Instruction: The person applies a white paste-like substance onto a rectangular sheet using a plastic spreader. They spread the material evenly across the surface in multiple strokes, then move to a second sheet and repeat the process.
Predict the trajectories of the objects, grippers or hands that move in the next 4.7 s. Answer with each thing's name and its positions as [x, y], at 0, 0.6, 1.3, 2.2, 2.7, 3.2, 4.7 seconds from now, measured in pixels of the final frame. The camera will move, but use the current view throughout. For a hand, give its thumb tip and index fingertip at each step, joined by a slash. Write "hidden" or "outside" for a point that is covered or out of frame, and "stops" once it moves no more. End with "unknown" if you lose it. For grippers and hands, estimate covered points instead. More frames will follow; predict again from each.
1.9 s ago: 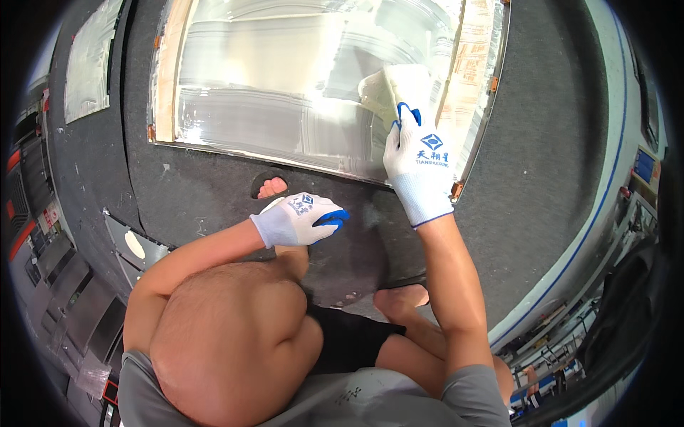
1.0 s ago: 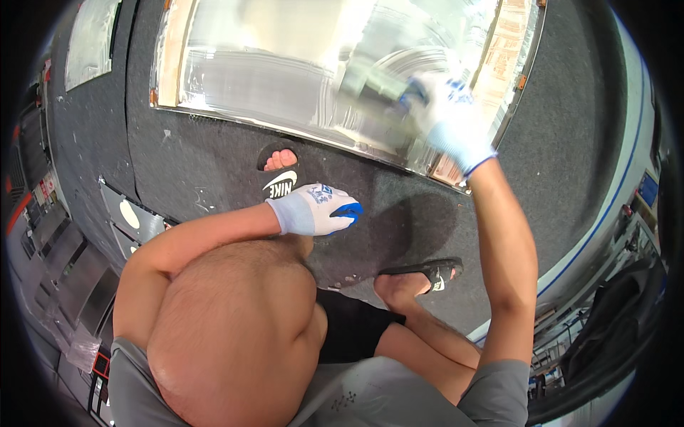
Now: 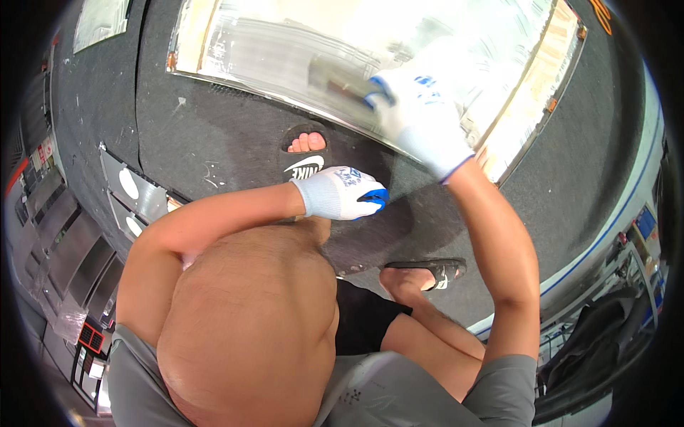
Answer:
flat rectangular paste spreader (trowel): [344, 83] [271, 72] [240, 14] [227, 40] outside outside outside
left hand: [376, 209]/[379, 198] [387, 202]/[390, 191] [396, 193]/[388, 190] [406, 193]/[405, 184] [383, 180]/[392, 165] [191, 138]/[176, 133] [199, 141]/[182, 139]
right hand: [376, 92]/[383, 78] [294, 64]/[307, 54] [252, 13]/[267, 1] [245, 31]/[257, 25] outside outside outside

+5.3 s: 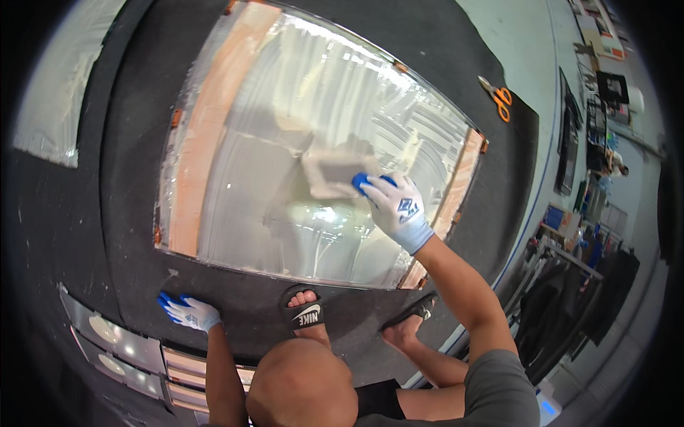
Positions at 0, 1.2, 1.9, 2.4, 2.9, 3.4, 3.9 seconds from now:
flat rectangular paste spreader (trowel): [341, 174] [429, 98] [427, 137] [373, 259] [419, 177] [397, 212] [418, 232]
left hand: [179, 295]/[160, 293] [168, 296]/[149, 295] [166, 297]/[149, 296] [168, 293]/[149, 291] [168, 289]/[150, 288] [200, 289]/[186, 278] [392, 380]/[399, 369]
right hand: [375, 192]/[364, 177] [447, 127]/[444, 109] [451, 164]/[448, 151] [393, 279]/[392, 265] [438, 181]/[438, 171] [409, 241]/[411, 226] [417, 258]/[422, 252]

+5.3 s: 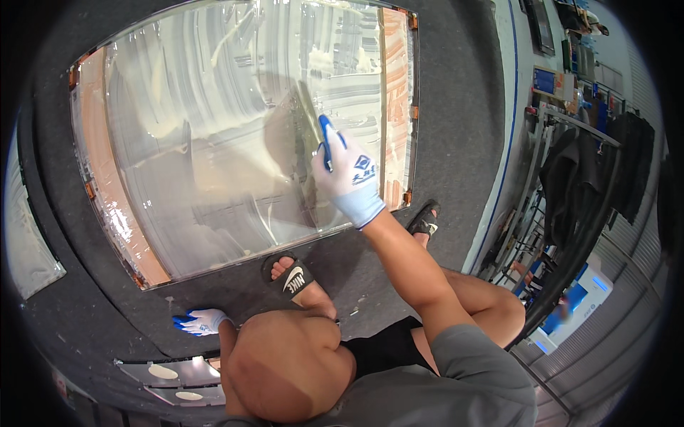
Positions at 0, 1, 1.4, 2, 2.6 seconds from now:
flat rectangular paste spreader (trowel): [311, 113] [304, 81] [330, 50] [239, 108] [290, 98]
left hand: [328, 357]/[321, 332] [185, 311]/[173, 319] [185, 311]/[173, 319] [188, 312]/[175, 321] [193, 306]/[176, 315]
right hand: [328, 147]/[329, 118] [322, 108]/[324, 83] [329, 77]/[333, 58] [249, 151]/[242, 124] [305, 117]/[311, 110]

